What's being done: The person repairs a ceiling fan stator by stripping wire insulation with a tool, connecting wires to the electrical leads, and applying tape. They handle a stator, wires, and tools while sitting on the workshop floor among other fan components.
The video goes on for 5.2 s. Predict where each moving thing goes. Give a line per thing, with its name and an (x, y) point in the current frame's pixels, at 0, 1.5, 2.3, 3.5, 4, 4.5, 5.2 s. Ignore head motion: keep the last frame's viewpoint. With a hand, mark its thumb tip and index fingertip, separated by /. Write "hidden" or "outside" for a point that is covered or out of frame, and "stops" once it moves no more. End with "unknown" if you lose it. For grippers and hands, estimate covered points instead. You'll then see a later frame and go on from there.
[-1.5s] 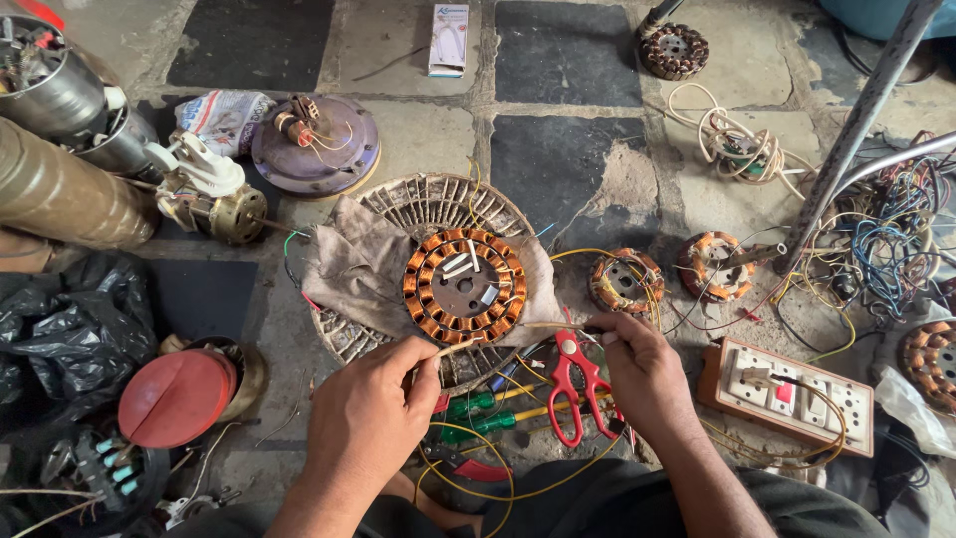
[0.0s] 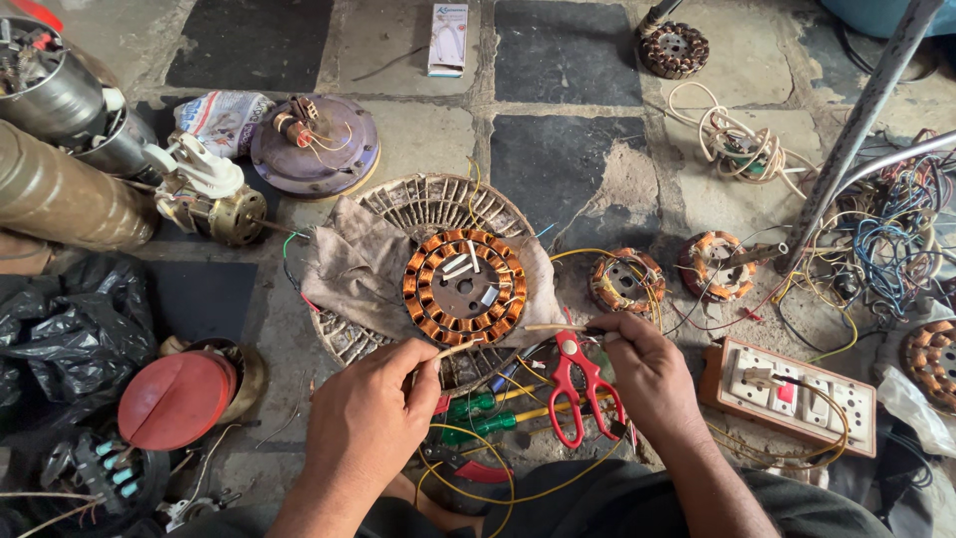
test probe with tan tip and black-yellow lead: (562, 326) (545, 340) (544, 342) (544, 342) (544, 343) (543, 343) (577, 314)
right hand: (613, 338)/(596, 327) (598, 347)/(579, 338) (594, 351)/(576, 340) (596, 349)/(578, 341) (595, 349)/(577, 340) (595, 351)/(577, 339) (625, 328)/(608, 318)

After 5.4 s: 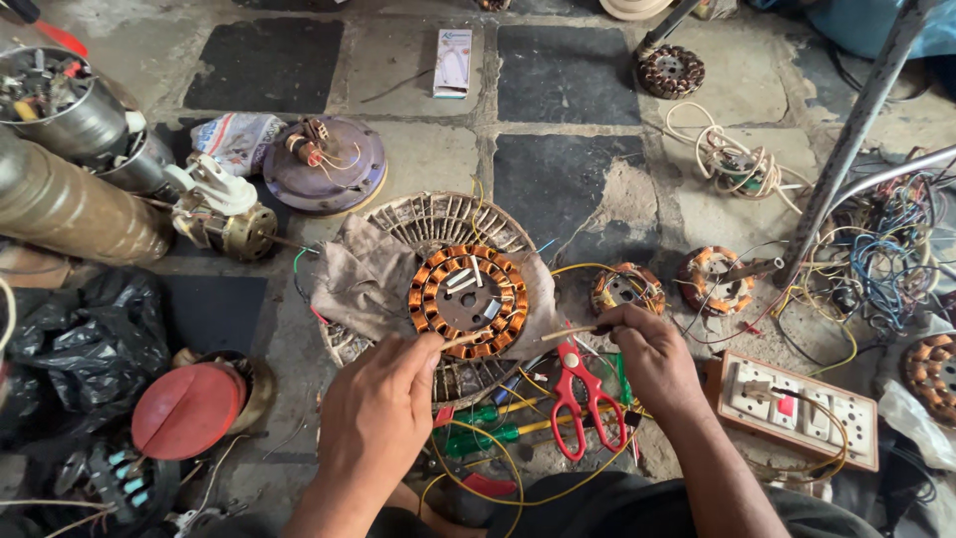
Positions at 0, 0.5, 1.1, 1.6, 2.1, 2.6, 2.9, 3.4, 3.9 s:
test probe with tan tip and black-yellow lead: (460, 341) (469, 314) (470, 314) (469, 315) (420, 302) (448, 467) (398, 424) (334, 369) (340, 368)
test probe with tan tip and black-yellow lead: (575, 330) (566, 321) (553, 325) (552, 325) (589, 304) (471, 476) (420, 424) (363, 367) (364, 365)
left hand: (430, 358)/(434, 343) (441, 315)/(451, 306) (437, 318)/(449, 307) (444, 318)/(449, 306) (397, 320)/(397, 307) (457, 506)/(462, 490) (409, 455)/(409, 452) (336, 408)/(340, 398) (339, 401)/(344, 392)
right hand: (619, 332)/(600, 323) (611, 310)/(590, 310) (600, 314)/(581, 313) (598, 316)/(580, 314) (636, 306)/(613, 300) outside/(498, 508) outside (775, 397)/(766, 366) (776, 390)/(766, 371)

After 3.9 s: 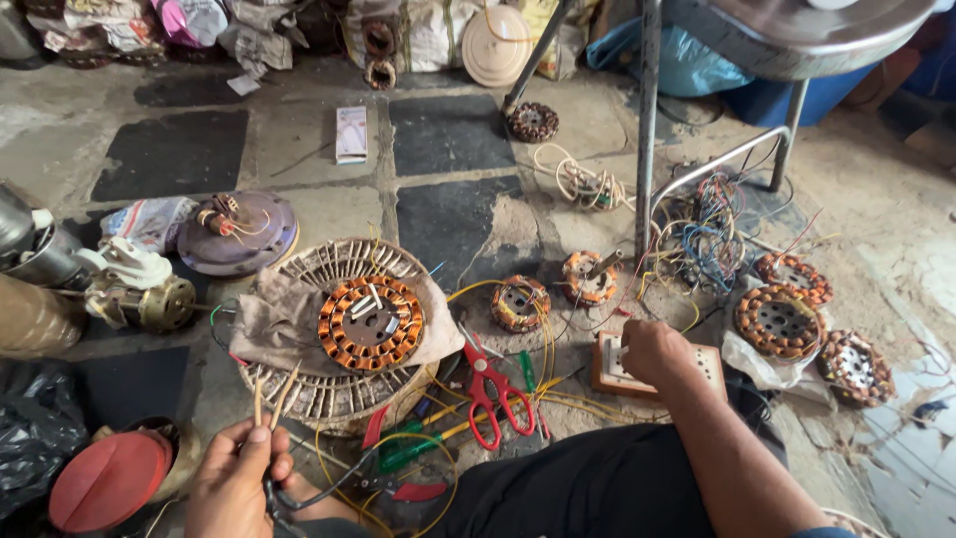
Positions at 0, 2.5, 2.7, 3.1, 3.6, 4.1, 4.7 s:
small plug with yellow leads: (624, 351) hidden hidden (605, 400) stops
short thin dark wire piece: hidden (677, 265) (725, 256) (776, 290) (615, 322) (563, 345) (488, 438)
right hand: (633, 354)/(626, 342) (664, 273)/(672, 277) (726, 254)/(724, 262) (785, 296)/(778, 301) (679, 343)/(674, 338) (603, 346)/(574, 334) (510, 452)/(514, 446)

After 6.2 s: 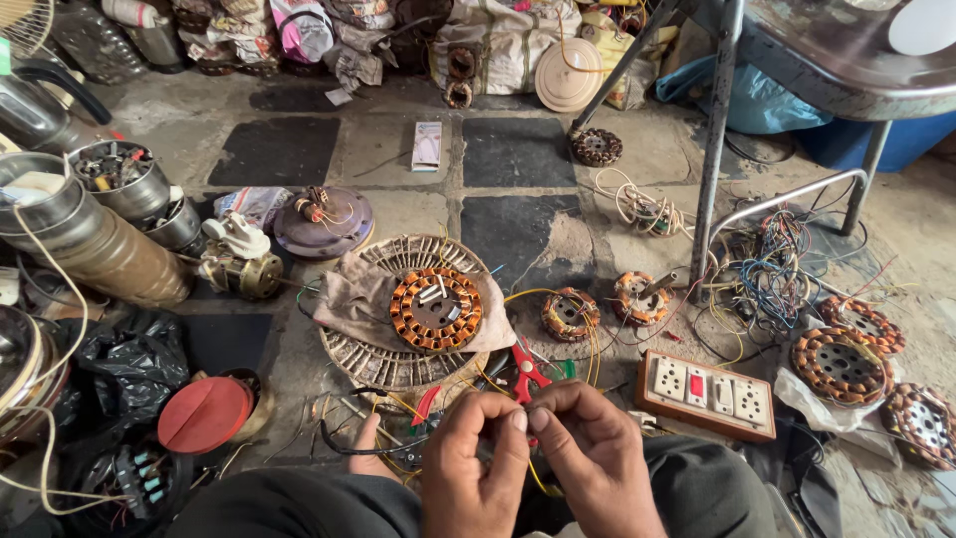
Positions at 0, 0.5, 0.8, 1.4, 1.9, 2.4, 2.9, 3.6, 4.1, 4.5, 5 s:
left hand: (515, 418)/(510, 418) (508, 438)/(505, 424) (514, 439)/(506, 430) (515, 439)/(505, 437) (503, 415)/(508, 421) (505, 426)/(496, 426) (510, 438)/(515, 451) (496, 419)/(516, 430) (495, 419)/(518, 433) (524, 439)/(511, 427) (514, 424)/(511, 433)
right hand: (537, 417)/(535, 414) (547, 423)/(541, 440) (537, 430)/(543, 423) (537, 419)/(530, 413) (537, 418)/(532, 410) (538, 412)/(536, 424) (538, 424)/(546, 423) (541, 428)/(550, 375) (543, 429)/(545, 383) (536, 419)/(542, 418) (533, 418)/(536, 418)

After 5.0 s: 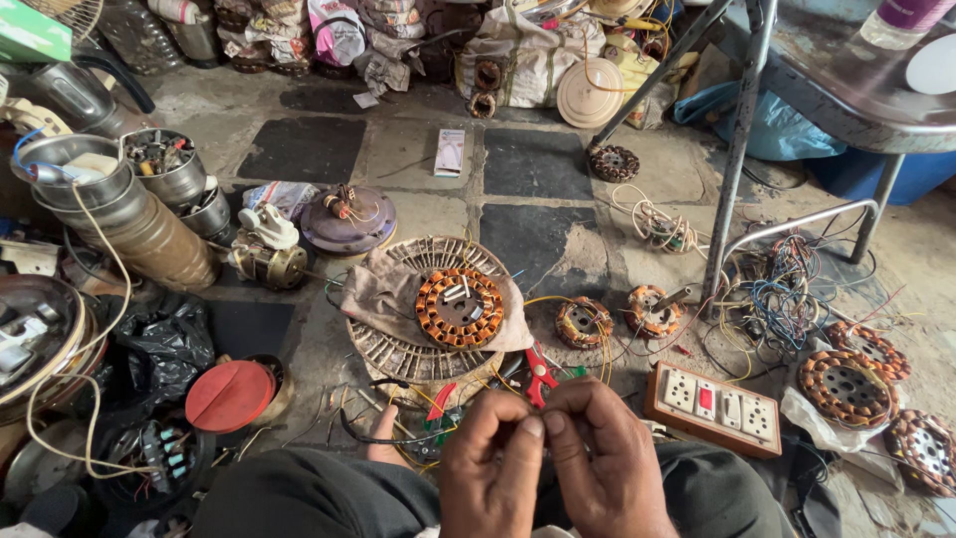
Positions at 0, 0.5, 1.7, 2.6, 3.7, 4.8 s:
red-handled scissors: (539, 377) (539, 377) (539, 377) (539, 377) (582, 439) (550, 445)
short thin dark wire piece: (542, 418) (552, 413) (530, 418) (494, 359) (484, 363) (476, 362)
left hand: (533, 421)/(530, 430) (539, 420)/(540, 424) (524, 411)/(522, 412) (482, 361)/(485, 363) (474, 364)/(472, 353) (479, 382)/(469, 355)
right hand: (552, 417)/(554, 417) (565, 412)/(562, 413) (534, 447)/(543, 429) (595, 344)/(597, 347) (570, 494)/(586, 480) (549, 495)/(572, 453)

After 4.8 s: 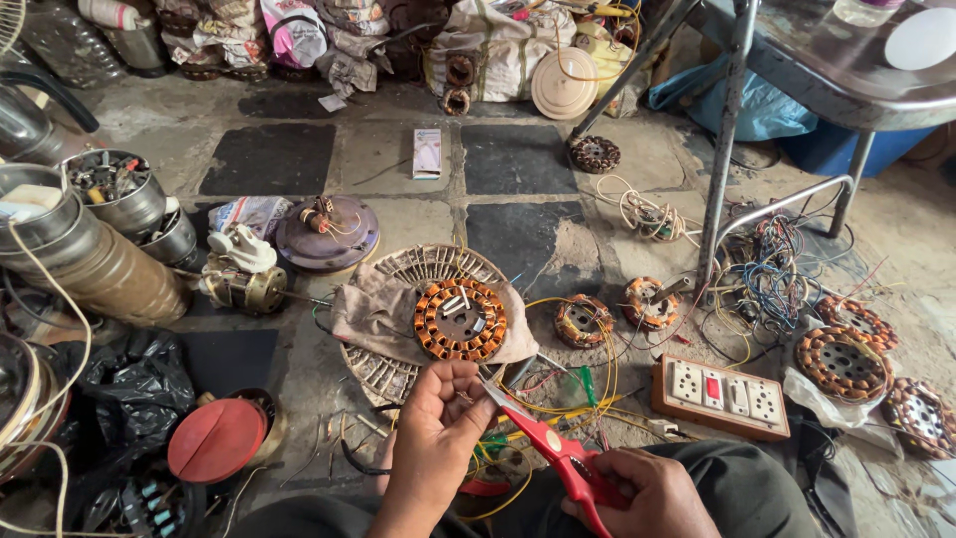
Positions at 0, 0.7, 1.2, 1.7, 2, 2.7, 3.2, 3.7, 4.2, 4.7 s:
red-handled scissors: (565, 456) (559, 486) (518, 463) stops
short thin dark wire piece: (484, 380) (491, 430) (498, 371) (503, 361) (505, 352) (511, 352) (509, 353) (519, 358) (528, 365) (526, 365)
left hand: (489, 401)/(476, 372) (487, 420)/(477, 420) (487, 381)/(485, 375) (497, 359)/(490, 355) (493, 351)/(486, 341) (497, 355)/(503, 369) (505, 363)/(501, 347) (515, 367)/(509, 346) (523, 369)/(521, 365) (517, 376)/(515, 378)
right hand: (570, 509)/(588, 461) (580, 537)/(591, 489) (527, 411)/(527, 367) (517, 359)/(510, 377) (515, 362)/(512, 371) (526, 349)/(506, 354) (518, 354)/(510, 364) (531, 364)/(519, 378) (532, 371)/(522, 385) (540, 371)/(530, 378)

